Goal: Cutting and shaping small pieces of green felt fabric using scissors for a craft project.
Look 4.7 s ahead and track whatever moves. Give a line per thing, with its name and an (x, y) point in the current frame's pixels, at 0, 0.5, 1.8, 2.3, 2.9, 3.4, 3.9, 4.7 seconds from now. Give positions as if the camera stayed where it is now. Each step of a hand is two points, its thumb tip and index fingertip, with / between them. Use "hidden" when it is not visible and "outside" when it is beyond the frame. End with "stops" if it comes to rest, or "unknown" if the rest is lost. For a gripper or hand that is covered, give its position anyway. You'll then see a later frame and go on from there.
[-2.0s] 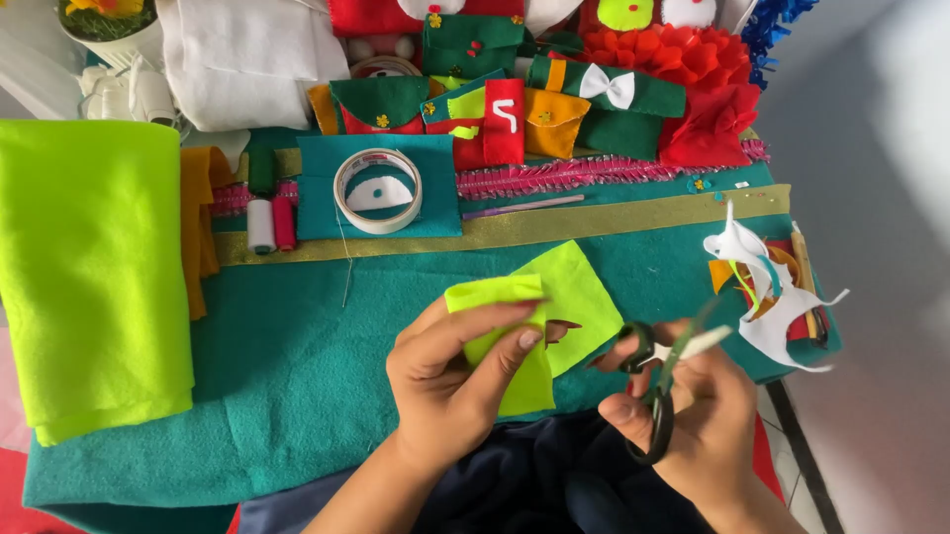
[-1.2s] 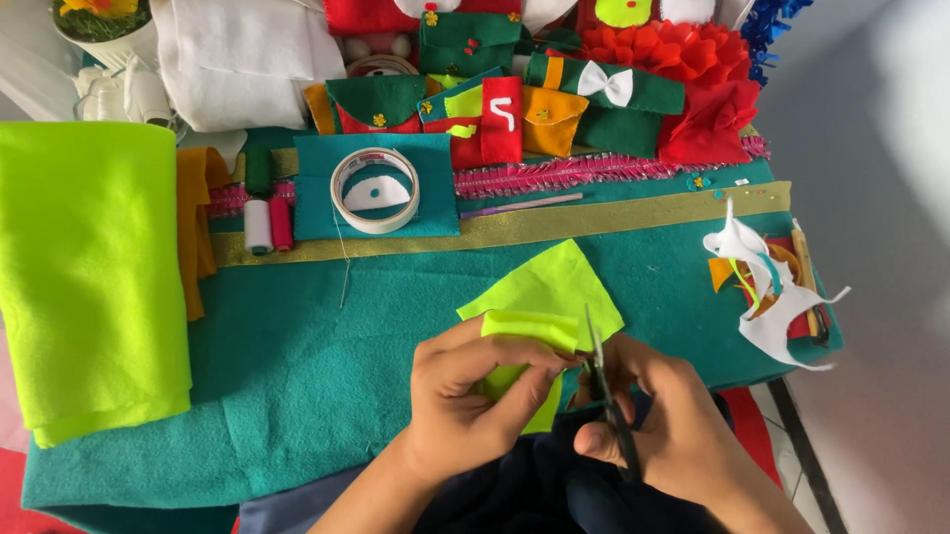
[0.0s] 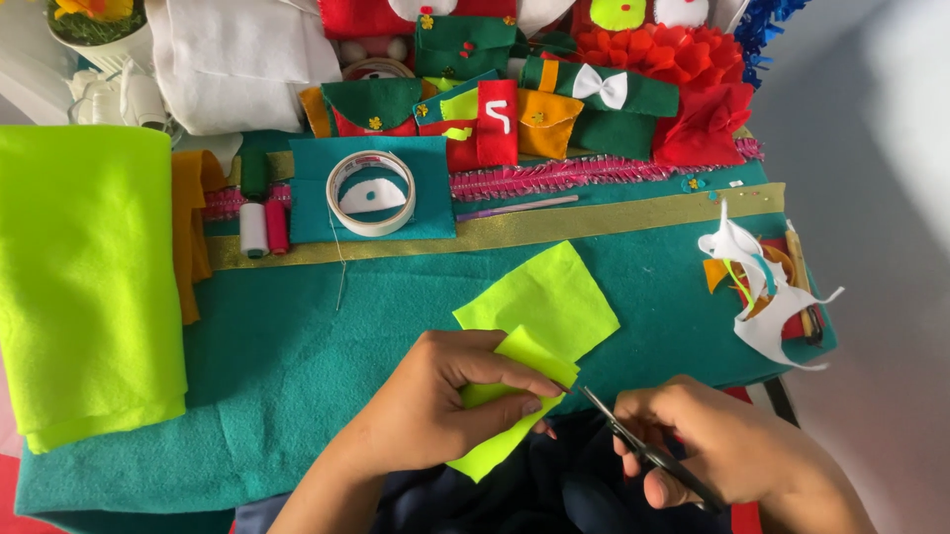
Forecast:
black-handled scissors: (638, 445) (630, 438) (621, 424) (621, 423) (619, 426) (619, 428) (615, 424) (611, 401)
folded lime green felt piece: (512, 403) (521, 417) (521, 415) (521, 415) (525, 424) (530, 429) (528, 425) (531, 404)
left hand: (541, 403)/(560, 391) (556, 420)/(574, 404) (564, 416)/(581, 394) (563, 413)/(581, 391) (572, 426)/(591, 408) (578, 433)/(598, 419) (575, 437)/(595, 421) (580, 410)/(598, 400)
right hand: (619, 503)/(633, 466) (623, 478)/(624, 465) (618, 462)/(630, 462) (603, 467)/(631, 467) (620, 467)/(623, 466) (626, 453)/(619, 465) (617, 450)/(614, 458) (579, 433)/(602, 434)

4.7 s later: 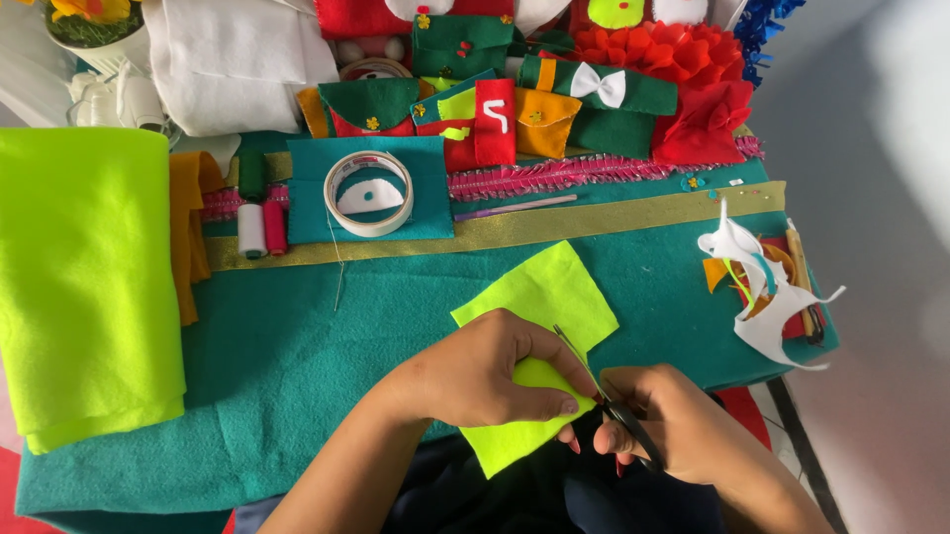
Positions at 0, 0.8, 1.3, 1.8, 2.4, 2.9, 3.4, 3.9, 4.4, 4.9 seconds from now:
black-handled scissors: (607, 400) (610, 406) (655, 308) (587, 301) stops
folded lime green felt piece: (527, 403) (527, 412) (498, 391) (457, 300) (479, 318) (478, 306) (489, 315) (531, 348) (531, 373) (540, 385)
thin lime green felt strip: hidden hidden (545, 324) (545, 324) (579, 325) (812, 291) (757, 283) stops
left hand: (577, 409)/(594, 399) (577, 422)/(594, 408) (549, 386)/(565, 361) (477, 270)/(461, 236) (477, 264)/(479, 252) (495, 275)/(473, 243) (510, 294)/(444, 249) (505, 330)/(412, 271) (541, 369)/(528, 353) (514, 370)/(511, 336)
right hand: (576, 432)/(600, 433) (601, 435)/(605, 436) (625, 362)/(672, 290) (592, 305)/(613, 280) (554, 307)/(548, 301) (829, 260)/(815, 248) (669, 324)/(654, 297) (584, 349)/(585, 331) (584, 367)/(576, 347) (604, 369)/(609, 354)

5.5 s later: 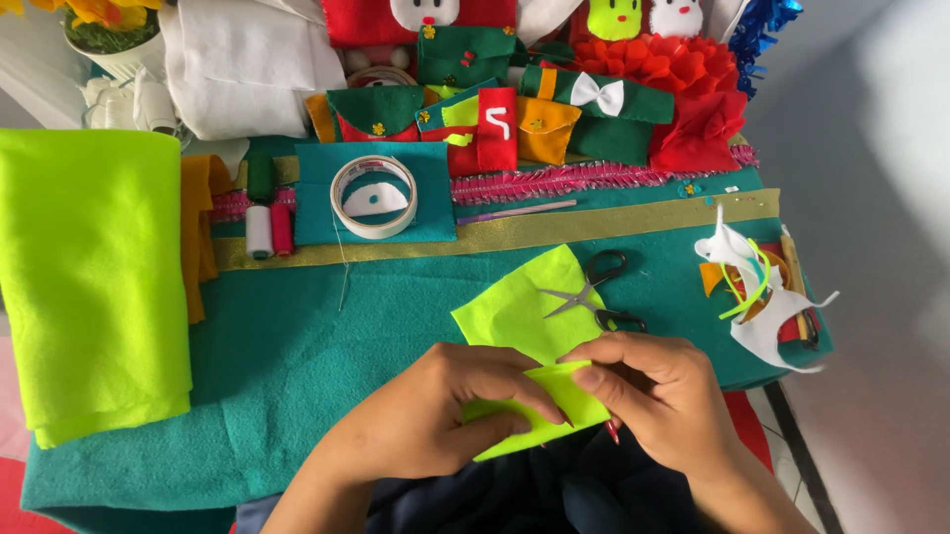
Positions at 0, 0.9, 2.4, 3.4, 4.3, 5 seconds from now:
black-handled scissors: (588, 297) (593, 298) (634, 320) (673, 323) (678, 328) (642, 305)
folded lime green felt piece: (542, 403) (501, 372) (499, 374) (530, 357) (557, 437) (534, 362)
left hand: (530, 422)/(560, 426) (512, 390)/(542, 386) (507, 373)/(499, 303) (488, 359)/(494, 343) (511, 369)/(550, 339) (550, 375)/(547, 349)
right hand: (575, 377)/(566, 365) (624, 330)/(615, 277) (597, 371)/(617, 301) (606, 337)/(653, 302) (611, 370)/(636, 299) (582, 334)/(617, 280)

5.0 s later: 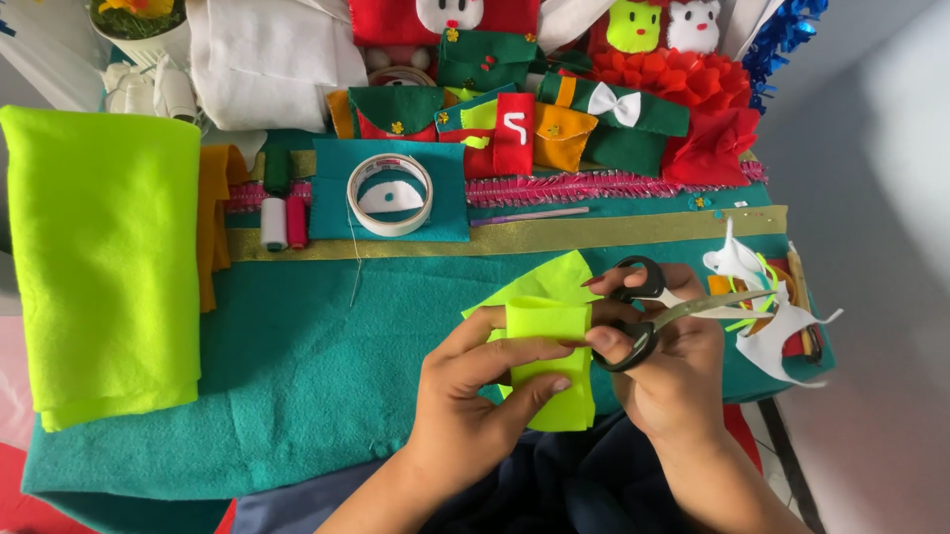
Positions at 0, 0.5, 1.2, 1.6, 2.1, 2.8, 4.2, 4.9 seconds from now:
black-handled scissors: (663, 310) (665, 306) (650, 316) (603, 324) stops
folded lime green felt piece: (549, 363) (559, 375) (551, 367) (494, 362) (525, 343) (523, 334) (524, 329) (523, 325)
left hand: (566, 376)/(565, 350) (551, 366)/(547, 316) (532, 354)/(543, 335) (467, 318)/(447, 275) (503, 306)/(521, 290) (533, 323)/(522, 288) (525, 317)/(519, 285) (514, 312)/(510, 279)
right hand: (596, 337)/(633, 286) (599, 334)/(640, 285) (577, 342)/(624, 291) (614, 356)/(622, 316) (695, 271)/(690, 264) (774, 219)/(766, 224) (761, 223)/(780, 227) (763, 223)/(782, 237)

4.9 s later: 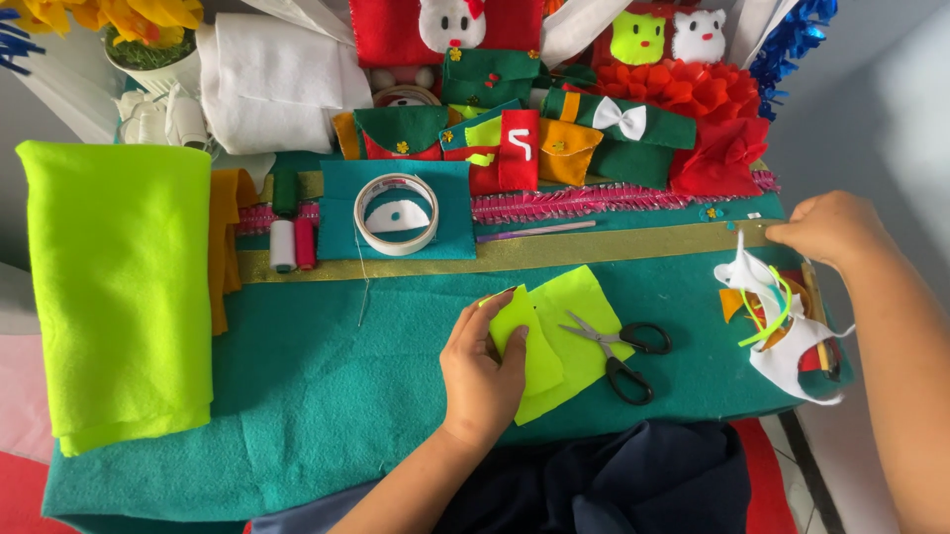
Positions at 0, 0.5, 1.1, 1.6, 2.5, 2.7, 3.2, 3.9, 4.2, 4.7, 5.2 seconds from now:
folded lime green felt piece: (527, 344) (528, 351) (540, 367) stops
small sewing pin: hidden hidden (688, 264) (550, 324) (538, 315) (536, 316) hidden hidden hidden hidden hidden
left hand: (518, 331)/(513, 297) (521, 325)/(523, 303) (529, 335)/(528, 314) (525, 335)/(521, 319) (529, 338)/(516, 301) (531, 339)/(515, 297) (532, 337)/(505, 283) (534, 330)/(500, 275) stops
right hand: (772, 232)/(792, 246) (789, 241)/(805, 256) (699, 257)/(694, 250) (561, 332)/(551, 327) (567, 311)/(547, 314) (563, 311)/(543, 314) (557, 317)/(542, 316) (561, 317)/(546, 308) (567, 315)/(549, 305) (558, 319)/(547, 316) (554, 313)/(547, 307)

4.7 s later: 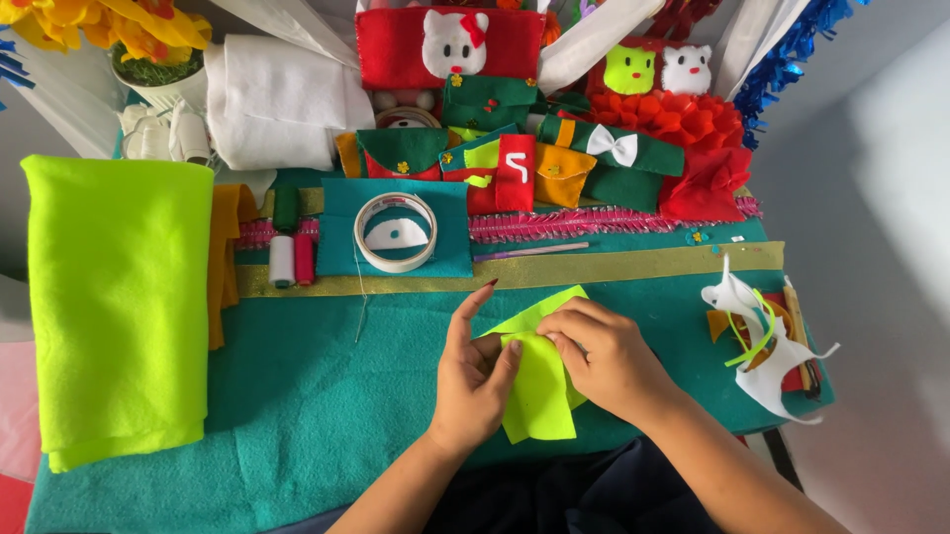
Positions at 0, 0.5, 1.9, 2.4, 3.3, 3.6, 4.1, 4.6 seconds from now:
folded lime green felt piece: (537, 386) (538, 382) (536, 379) (542, 349) (553, 361) (564, 372) (565, 362) (567, 358)
left hand: (518, 344)/(494, 289) (519, 343)/(493, 286) (520, 342)/(509, 303) (496, 355)/(466, 291) (543, 353)/(539, 341) (562, 338)/(556, 334) stops
right hand: (551, 335)/(541, 332) (547, 329)/(541, 323) (553, 319)/(535, 321) (574, 364)/(575, 339) (578, 372)/(582, 361) (577, 373)/(580, 364) (691, 303)/(686, 292) (755, 247)/(755, 247)

